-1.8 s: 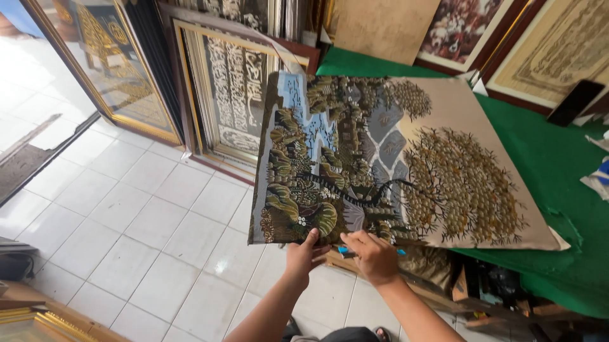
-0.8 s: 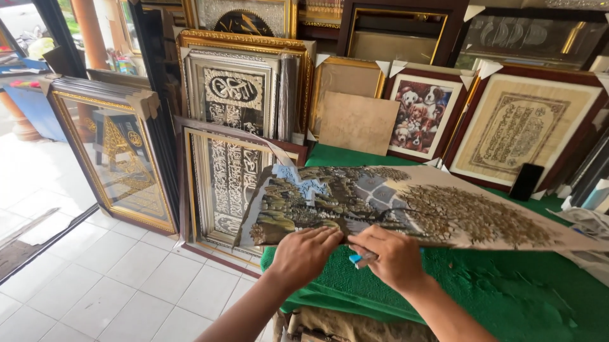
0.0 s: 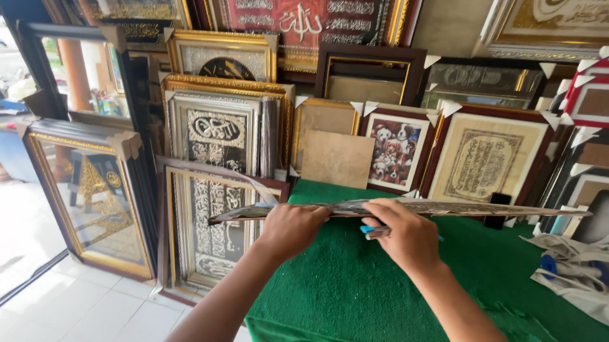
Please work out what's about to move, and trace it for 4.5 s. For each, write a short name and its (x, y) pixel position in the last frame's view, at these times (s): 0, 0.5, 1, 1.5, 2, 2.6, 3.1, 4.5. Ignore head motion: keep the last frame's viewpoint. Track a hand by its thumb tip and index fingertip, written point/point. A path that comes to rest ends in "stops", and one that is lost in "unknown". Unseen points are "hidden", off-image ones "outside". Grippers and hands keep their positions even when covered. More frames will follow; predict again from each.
landscape painting on plywood board: (390, 207) (383, 177) (380, 174) (378, 172) (376, 161) (373, 159) (372, 154) (348, 154)
blue utility knife: (383, 231) (444, 143) (392, 112) (385, 120) (395, 116) (386, 132) (390, 122) (376, 129)
left hand: (321, 215)/(320, 221) (347, 144)/(346, 147) (340, 124)/(343, 122) (346, 122)/(348, 119) (343, 119)/(346, 116) (342, 114)/(349, 106) (356, 113)/(355, 111) (356, 95)/(346, 103)
right hand: (368, 218)/(367, 206) (416, 144)/(413, 125) (372, 124)/(373, 122) (369, 121)/(367, 113) (374, 107)/(372, 106) (372, 112)/(369, 108) (374, 102)/(370, 103) (379, 112)/(370, 114)

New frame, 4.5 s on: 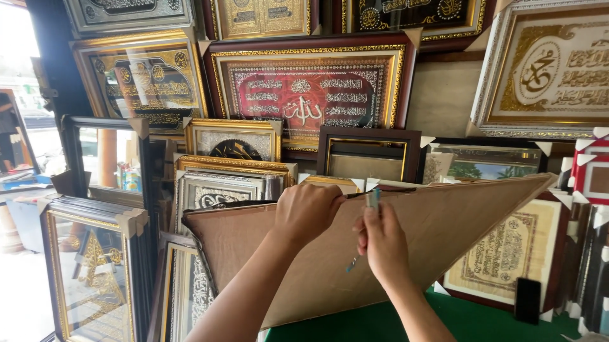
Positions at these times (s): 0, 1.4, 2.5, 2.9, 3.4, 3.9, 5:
landscape painting on plywood board: (338, 255) (314, 259) (314, 265) (315, 266) (321, 260) (314, 261) (314, 258)
blue utility knife: (365, 228) (310, 205) (318, 208) (310, 210) (324, 238) (312, 233) (311, 230)
left hand: (343, 195)/(335, 201) (332, 206)/(330, 205) (326, 208)/(330, 208) (328, 210)/(331, 207) (340, 200)/(336, 202) (335, 202)/(327, 209) (334, 203)/(331, 209)
right hand: (367, 212)/(359, 212) (346, 215)/(352, 216) (355, 224)/(363, 227) (341, 224)/(351, 223) (360, 215)/(349, 210) (351, 213)/(334, 228) (352, 208)/(337, 227)

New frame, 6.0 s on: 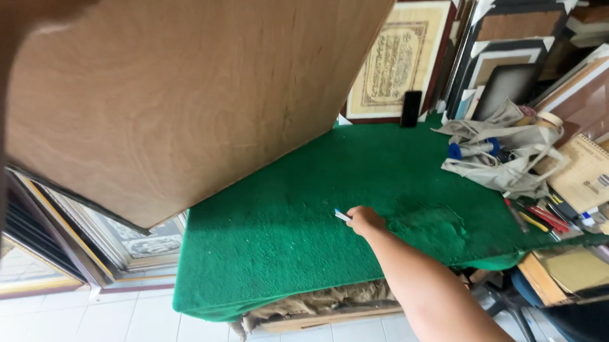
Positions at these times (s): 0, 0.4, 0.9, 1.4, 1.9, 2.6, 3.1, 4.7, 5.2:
landscape painting on plywood board: (190, 76) (182, 84) (224, 109) (203, 115) (211, 119) (207, 120) (184, 119) (190, 113) (179, 95)
left hand: (175, 26)/(174, 19) outside (47, 55)/(51, 57) (5, 52)/(14, 27) outside/(10, 18) outside/(5, 29) outside outside/(33, 8) unknown
right hand: (346, 222)/(347, 215) (247, 92)/(238, 78) (144, 38)/(138, 17) (43, 12)/(57, 19) (49, 35)/(36, 28) (28, 2)/(22, 4) (34, 19)/(17, 13) (109, 62)/outside (353, 199)/(361, 194)

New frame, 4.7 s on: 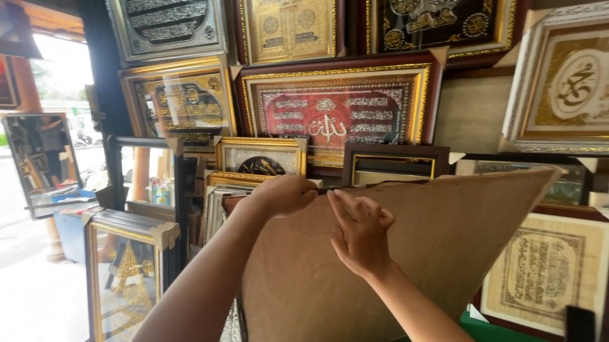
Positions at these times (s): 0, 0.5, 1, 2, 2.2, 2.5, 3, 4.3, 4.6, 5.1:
landscape painting on plywood board: (371, 268) (364, 253) (358, 240) (375, 269) (374, 271) (371, 272) (380, 281) (374, 270) (373, 270) (369, 270)
blue utility knife: hidden outside outside (338, 226) (336, 229) (337, 237) (388, 214) (340, 214) (341, 222) (350, 230)
right hand: (340, 228)/(330, 195) outside outside (347, 205)/(333, 224) (344, 209)/(333, 228) (339, 207)/(331, 229) (367, 208)/(378, 209) (342, 199)/(335, 203) (344, 204)/(336, 203) (354, 210)/(343, 220)

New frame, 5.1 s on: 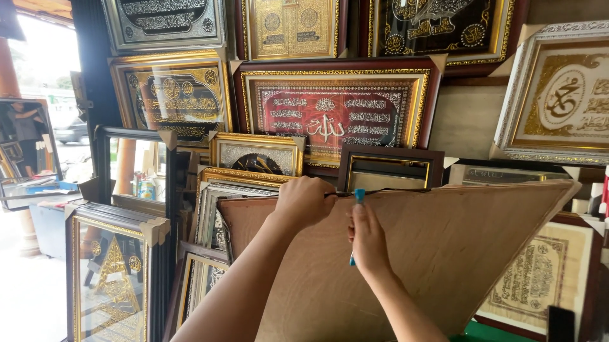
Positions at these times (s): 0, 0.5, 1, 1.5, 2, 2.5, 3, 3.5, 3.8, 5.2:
landscape painting on plywood board: (371, 266) (365, 271) (365, 271) (364, 271) (359, 272) (384, 274) (406, 279) (403, 279) (401, 275) (381, 264)
blue utility knife: (356, 226) (344, 230) (344, 235) (344, 232) (347, 235) (412, 209) (398, 199) (350, 195) (359, 202) (334, 217)
left hand: (331, 198)/(333, 192) (332, 202)/(334, 196) (330, 200)/(325, 209) (332, 202)/(335, 197) (334, 201)/(337, 203) (370, 206)/(370, 207) (299, 217)/(295, 213) (306, 211)/(310, 203) (312, 211)/(317, 201) (307, 191)/(308, 183)
right hand: (359, 207)/(346, 217) (351, 210)/(336, 220) (353, 212)/(337, 224) (350, 208)/(338, 219) (353, 208)/(338, 223) (391, 206)/(403, 173) (384, 202)/(379, 192) (340, 203)/(348, 211) (337, 206)/(337, 198) (330, 194)/(327, 198)

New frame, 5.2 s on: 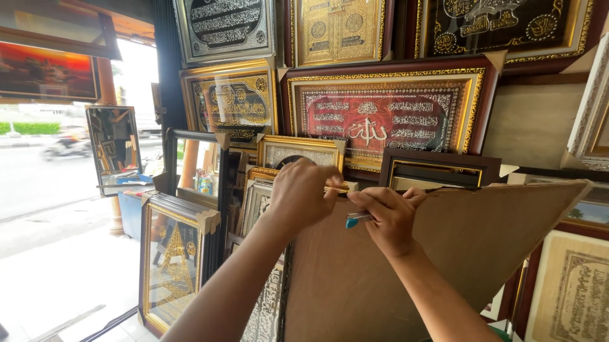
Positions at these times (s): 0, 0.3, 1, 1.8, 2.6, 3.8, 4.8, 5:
blue utility knife: (360, 218) (356, 219) (362, 226) (355, 232) (355, 231) (396, 220) (331, 188) (334, 187)
left hand: (336, 192)/(337, 184) (345, 189)/(341, 196) (342, 194)/(344, 197) (345, 194)/(336, 209) (346, 193)/(334, 210) (348, 197)/(352, 198) (306, 201)/(315, 186) (308, 199)/(317, 187)
right hand: (357, 196)/(353, 199) (357, 196)/(347, 197) (360, 203)/(347, 209) (363, 208)/(347, 222) (363, 208)/(346, 221) (366, 201)/(377, 203) (321, 194)/(322, 190) (324, 191)/(327, 188)

